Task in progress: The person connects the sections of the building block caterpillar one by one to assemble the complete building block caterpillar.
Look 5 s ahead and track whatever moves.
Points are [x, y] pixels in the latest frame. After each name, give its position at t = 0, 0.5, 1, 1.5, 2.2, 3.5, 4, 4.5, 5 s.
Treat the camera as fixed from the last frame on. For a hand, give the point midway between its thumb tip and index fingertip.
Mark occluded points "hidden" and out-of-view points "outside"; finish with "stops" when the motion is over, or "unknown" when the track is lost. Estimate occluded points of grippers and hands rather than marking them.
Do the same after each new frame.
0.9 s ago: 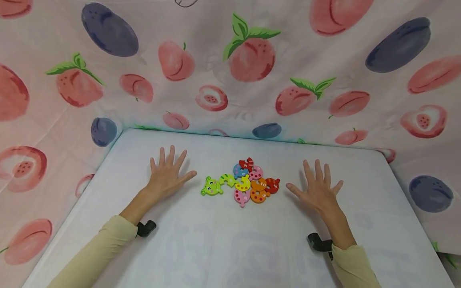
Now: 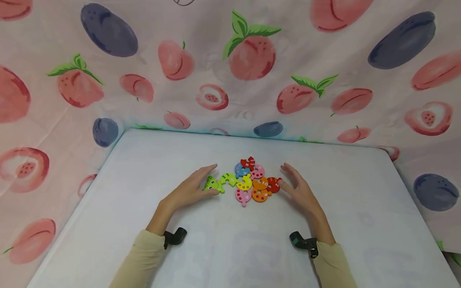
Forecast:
green caterpillar head block: [213, 186] [213, 187] [213, 192] [212, 193] [212, 193] [208, 192] [206, 191] [199, 186] [194, 184]
red round caterpillar segment: [274, 185] [274, 185] [273, 185] [276, 185] [280, 184] [278, 180] [257, 184] [225, 184] [207, 187]
left hand: [219, 178] [218, 186] [218, 193] [218, 195] [218, 194] [214, 193] [213, 192] [204, 186] [200, 183]
right hand: [280, 173] [276, 180] [274, 185] [275, 184] [277, 183] [274, 181] [254, 183] [223, 185] [207, 186]

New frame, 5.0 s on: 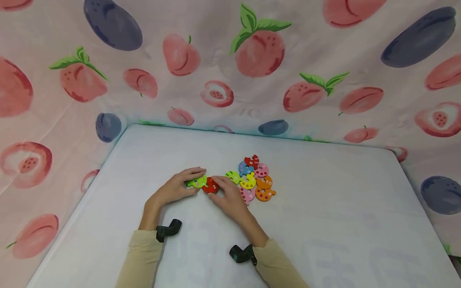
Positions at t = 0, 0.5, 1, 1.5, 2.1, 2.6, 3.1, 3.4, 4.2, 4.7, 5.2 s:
green caterpillar head block: [197, 182] [197, 181] [197, 181] [197, 181] [197, 175] [195, 171] stops
red round caterpillar segment: [211, 186] [210, 185] [210, 185] [210, 185] [207, 180] [205, 176] stops
right hand: [211, 185] [210, 184] [210, 184] [210, 184] [208, 180] [205, 176] unknown

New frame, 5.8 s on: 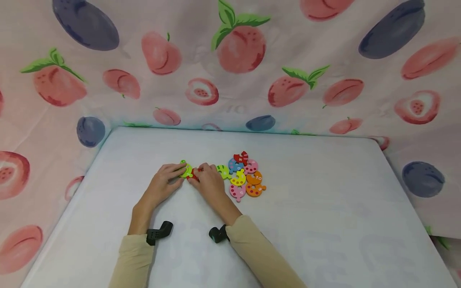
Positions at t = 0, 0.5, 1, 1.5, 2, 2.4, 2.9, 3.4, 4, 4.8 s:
orange dotted caterpillar segment: [254, 190] [254, 190] [254, 190] [253, 189] [254, 190] [255, 189] [258, 187] [261, 187] [253, 183] [228, 184]
left hand: [187, 174] [186, 173] [194, 173] stops
right hand: [193, 175] [192, 177] [228, 183] [248, 188] [249, 187] [250, 186] [256, 184] [259, 183] [249, 183] [224, 180]

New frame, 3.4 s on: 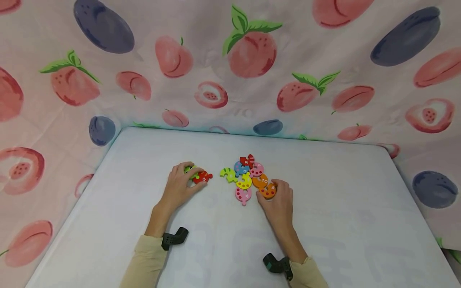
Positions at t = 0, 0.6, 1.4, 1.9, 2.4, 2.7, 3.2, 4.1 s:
red round caterpillar segment: [201, 177] [201, 177] [198, 178] [191, 177] [191, 176] [191, 176] [191, 177] hidden
orange dotted caterpillar segment: [267, 190] [260, 187] [235, 186] [202, 180] stops
left hand: [206, 177] [206, 177] [204, 177] [197, 177] stops
right hand: [266, 187] [256, 186] [231, 183] [201, 178] stops

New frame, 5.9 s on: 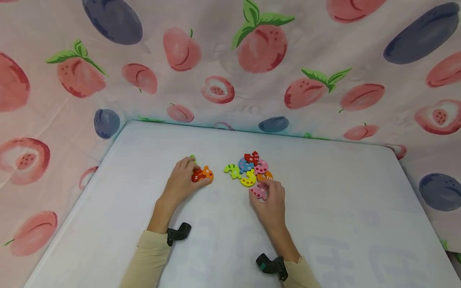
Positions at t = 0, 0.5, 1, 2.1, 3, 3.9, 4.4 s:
red round caterpillar segment: [197, 174] [197, 175] [196, 175] [195, 176] [186, 173] stops
orange dotted caterpillar segment: [207, 175] [207, 176] [207, 176] [205, 179] [193, 180] stops
pink dotted caterpillar segment: [259, 191] [258, 191] [256, 192] [252, 191] [240, 193] [221, 185] [202, 172]
left hand: [206, 175] [208, 174] [207, 174] [206, 177] [196, 174] [197, 180] [193, 182]
right hand: [256, 188] [256, 189] [253, 190] [247, 190] [237, 195] [219, 183] [201, 171]

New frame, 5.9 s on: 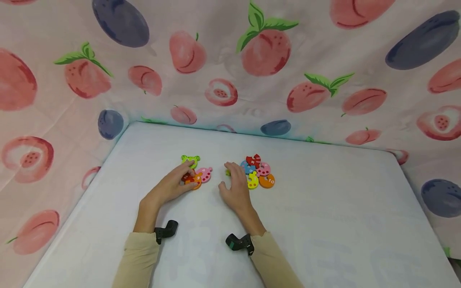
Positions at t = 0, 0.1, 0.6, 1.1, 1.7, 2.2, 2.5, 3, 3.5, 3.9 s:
green caterpillar head block: [190, 162] [190, 161] [192, 161] [192, 161] [192, 161] [191, 161] [193, 163] [193, 163] [207, 169] [207, 169]
red round caterpillar segment: [187, 175] [187, 175] hidden hidden hidden [190, 174] [191, 175] [192, 175] [202, 184] [203, 185]
orange dotted caterpillar segment: [193, 182] [193, 181] [195, 179] [195, 183] [194, 183] [194, 183] [195, 184] [195, 184] [207, 191] [207, 191]
pink dotted caterpillar segment: [204, 174] [204, 174] [205, 175] [205, 174] [205, 175] [205, 175] [207, 176] [207, 176] [219, 185] [219, 184]
left hand: [197, 182] [198, 180] [205, 175] [205, 176] [204, 177] [204, 177] [206, 178] [207, 179] [218, 186] [219, 186]
right hand: [224, 173] [227, 173] [239, 172] [236, 176] [232, 176] [230, 178] stops

